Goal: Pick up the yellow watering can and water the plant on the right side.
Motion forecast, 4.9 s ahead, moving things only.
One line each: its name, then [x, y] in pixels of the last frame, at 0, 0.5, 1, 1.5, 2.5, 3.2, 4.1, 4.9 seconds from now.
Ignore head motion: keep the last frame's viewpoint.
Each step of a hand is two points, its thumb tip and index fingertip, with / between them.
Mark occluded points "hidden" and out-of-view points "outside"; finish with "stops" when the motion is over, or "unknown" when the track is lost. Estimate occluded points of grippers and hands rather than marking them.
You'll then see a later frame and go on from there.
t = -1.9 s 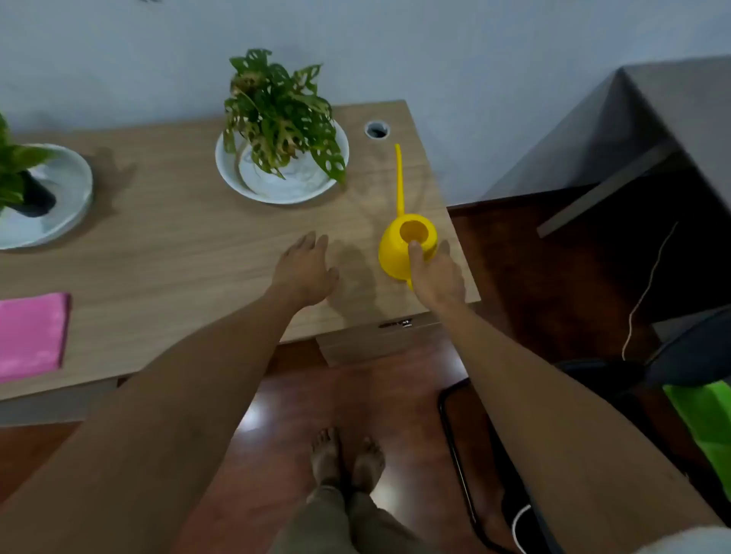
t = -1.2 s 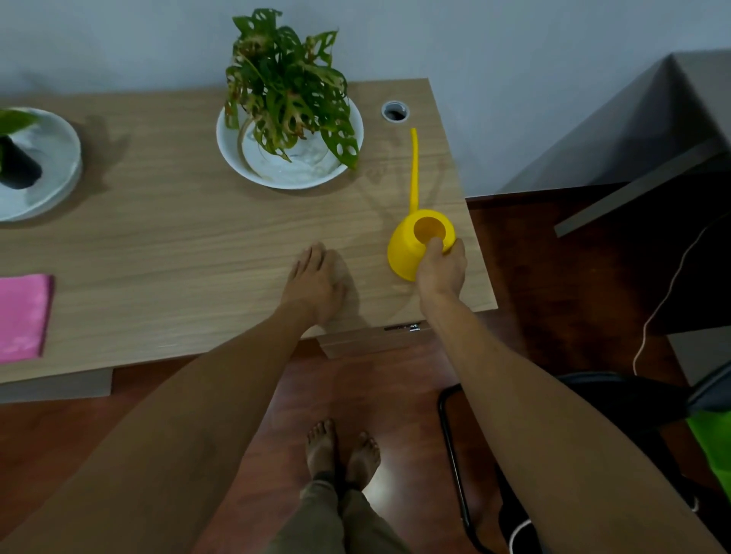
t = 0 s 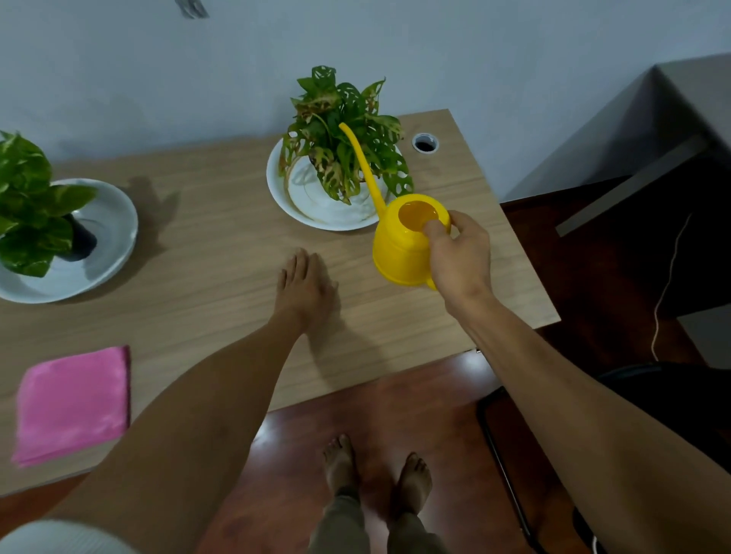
yellow watering can: [408, 238] [401, 225] [383, 223] [383, 208] [395, 186] [398, 200] [399, 187] [400, 187]
right hand: [429, 220]/[425, 215] [393, 214]/[414, 205] [368, 211]/[399, 195] [368, 184]/[401, 177] [378, 153]/[415, 153] [381, 167]/[423, 157] [381, 156]/[421, 155] [382, 155]/[421, 153]

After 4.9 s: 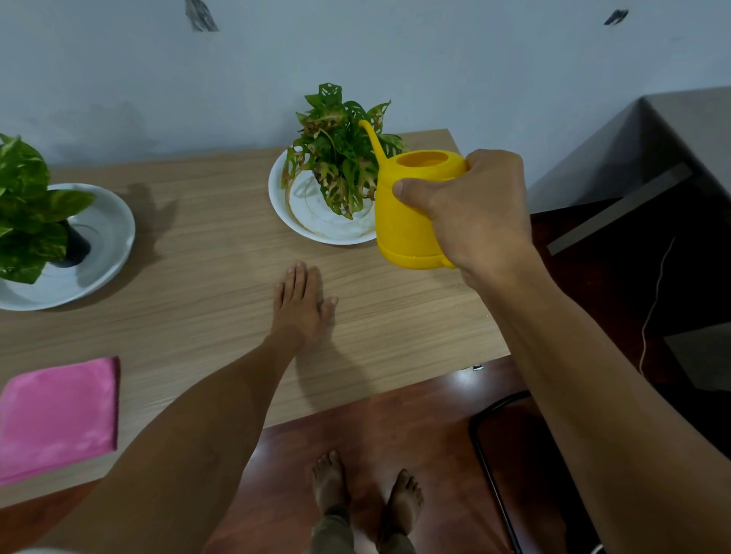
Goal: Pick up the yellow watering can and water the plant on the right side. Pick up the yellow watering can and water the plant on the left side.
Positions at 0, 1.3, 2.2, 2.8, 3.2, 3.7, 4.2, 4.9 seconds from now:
yellow watering can: [412, 208] [411, 200] [412, 207] [400, 220] [396, 224] [396, 219] [386, 213] [112, 279]
left hand: [331, 295]/[309, 267] [330, 295]/[309, 267] [330, 294]/[309, 267] [330, 295]/[309, 267] [331, 297]/[310, 266] [332, 296]/[310, 266] [326, 298]/[304, 270] [136, 349]/[108, 326]
right hand: [394, 176]/[432, 175] [393, 164]/[435, 167] [398, 173]/[436, 178] [388, 194]/[417, 188] [384, 207]/[411, 197] [385, 207]/[412, 192] [372, 200]/[401, 183] [82, 274]/[126, 252]

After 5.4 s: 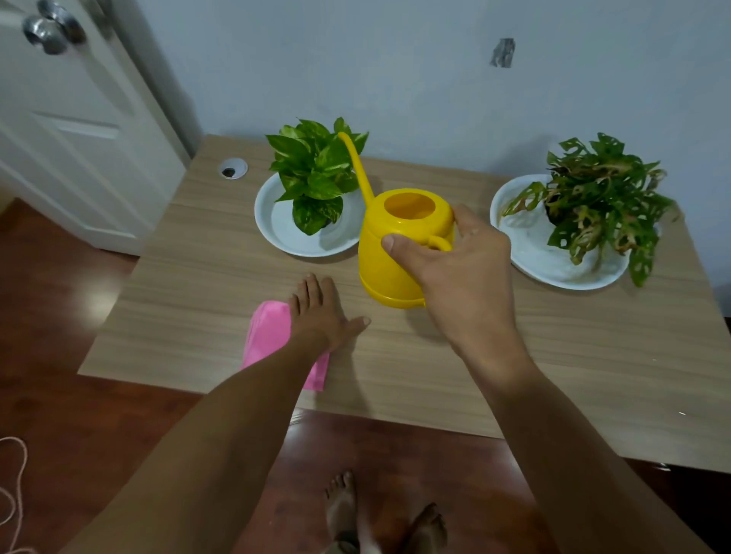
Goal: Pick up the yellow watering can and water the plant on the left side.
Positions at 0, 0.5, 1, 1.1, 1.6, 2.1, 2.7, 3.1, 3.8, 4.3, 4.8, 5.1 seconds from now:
yellow watering can: [401, 244] [381, 223] [393, 227] [395, 220] [390, 229] [386, 222] [413, 201] [417, 213] [408, 192] [432, 178] [428, 179] [445, 173]
left hand: [367, 316]/[322, 275] [369, 317]/[322, 275] [368, 316]/[323, 276] [368, 316]/[323, 275] [381, 307]/[337, 258] [390, 296]/[353, 271] [377, 306]/[345, 264] stops
right hand: [389, 233]/[415, 210] [363, 205]/[393, 185] [375, 206]/[407, 190] [376, 199]/[406, 181] [373, 209]/[400, 190] [368, 205]/[394, 181] [391, 190]/[423, 184] [396, 207]/[415, 178] [388, 183]/[427, 159] [410, 162]/[457, 114] [406, 162]/[456, 106] [422, 155]/[472, 106]

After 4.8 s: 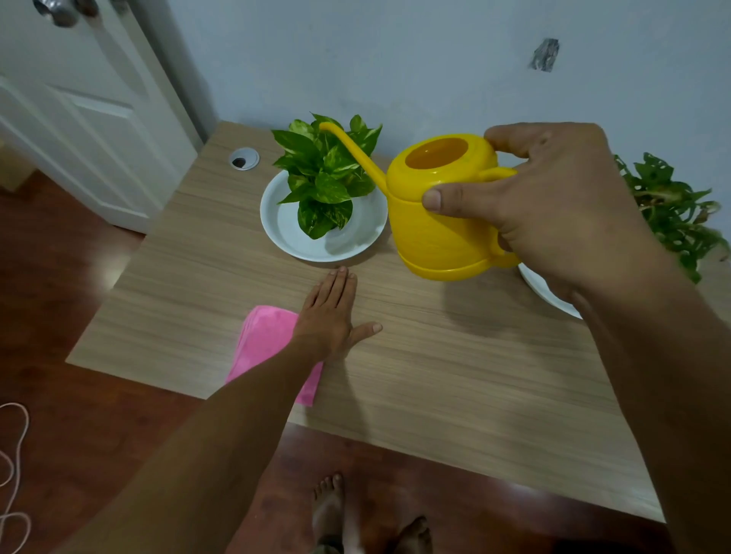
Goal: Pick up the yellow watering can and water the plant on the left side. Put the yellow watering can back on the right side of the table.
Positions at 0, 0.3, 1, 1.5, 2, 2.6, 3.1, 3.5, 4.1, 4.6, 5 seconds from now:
yellow watering can: [443, 206] [463, 199] [473, 250] [564, 337] [669, 436] [705, 454] [702, 442] [695, 443] [701, 449] stops
left hand: [378, 321]/[349, 274] [378, 320]/[349, 274] [381, 321]/[350, 273] [438, 360]/[403, 304] [557, 415]/[531, 347] [637, 443]/[614, 376] [634, 440]/[610, 376] [633, 439]/[610, 376] [583, 395]/[552, 342] [393, 343]/[376, 295] [273, 327]/[272, 288]
right hand: [419, 184]/[485, 118] [438, 176]/[504, 120] [463, 246]/[506, 226] [647, 398]/[674, 322] outside outside outside outside [698, 452]/[725, 417] [461, 381]/[469, 342] [337, 350]/[348, 314]

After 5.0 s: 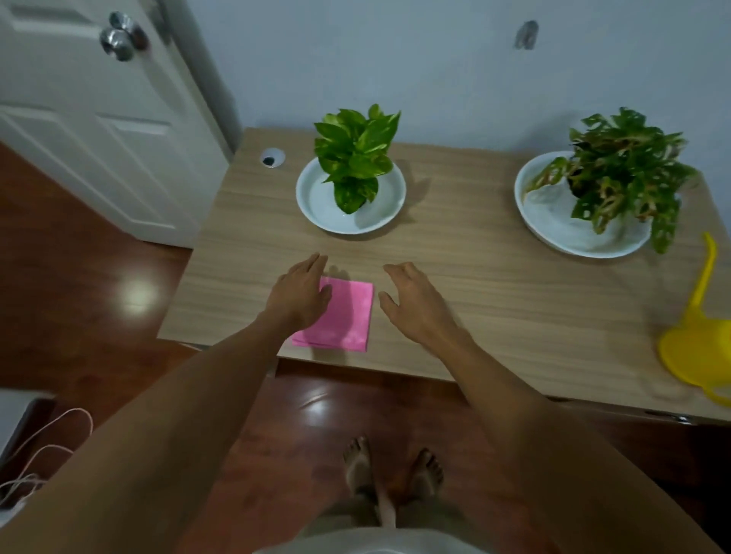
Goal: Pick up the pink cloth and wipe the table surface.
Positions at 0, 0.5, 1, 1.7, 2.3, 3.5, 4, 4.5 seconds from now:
pink cloth: [342, 315] [336, 316] [356, 300] [459, 222] [440, 256] [419, 223] [425, 269] [489, 291]
left hand: [327, 285]/[321, 256] [313, 290]/[317, 278] [328, 286]/[329, 277] [435, 216]/[437, 215] [355, 258]/[337, 252] [356, 255]/[327, 242] [349, 258]/[326, 243] [342, 256]/[331, 250]
right hand: [384, 294]/[388, 267] [364, 304]/[361, 280] [385, 292]/[384, 286] [496, 231]/[497, 227] [435, 252]/[444, 230] [394, 220]/[402, 199] [405, 275]/[404, 247] [462, 278]/[482, 261]

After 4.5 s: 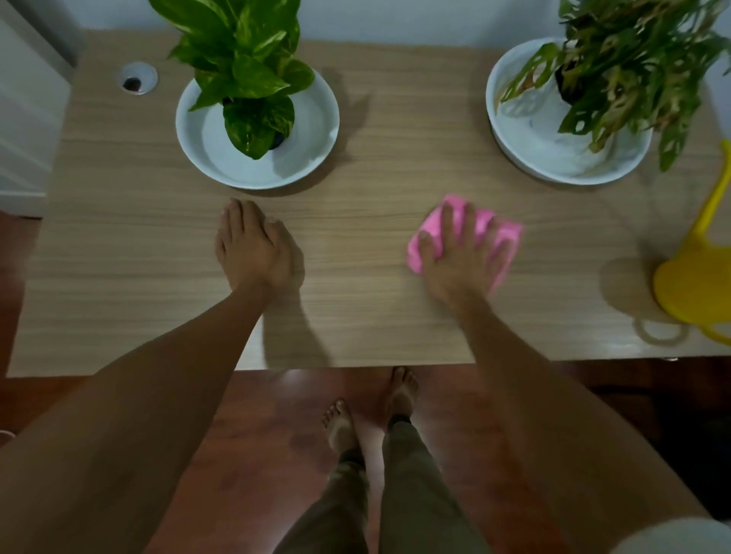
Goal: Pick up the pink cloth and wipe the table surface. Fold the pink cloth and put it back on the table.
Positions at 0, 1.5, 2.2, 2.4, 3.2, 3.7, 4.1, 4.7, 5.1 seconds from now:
pink cloth: [464, 241] [385, 303] [316, 302] [293, 294] [424, 124] [355, 205] [314, 313] [400, 346] [397, 316]
left hand: [265, 221]/[250, 211] [324, 248]/[299, 221] [260, 251]/[227, 225] [245, 253]/[213, 228] [335, 207]/[315, 184] [261, 255]/[235, 236] [247, 298]/[225, 274] [306, 282]/[323, 289] [357, 287]/[351, 297]
right hand: [431, 232]/[454, 206] [352, 327]/[348, 279] [270, 315]/[292, 266] [255, 329]/[256, 279] [391, 125]/[405, 93] [317, 211]/[328, 171] [286, 346]/[273, 303] [406, 301]/[380, 317] [415, 260]/[359, 293]

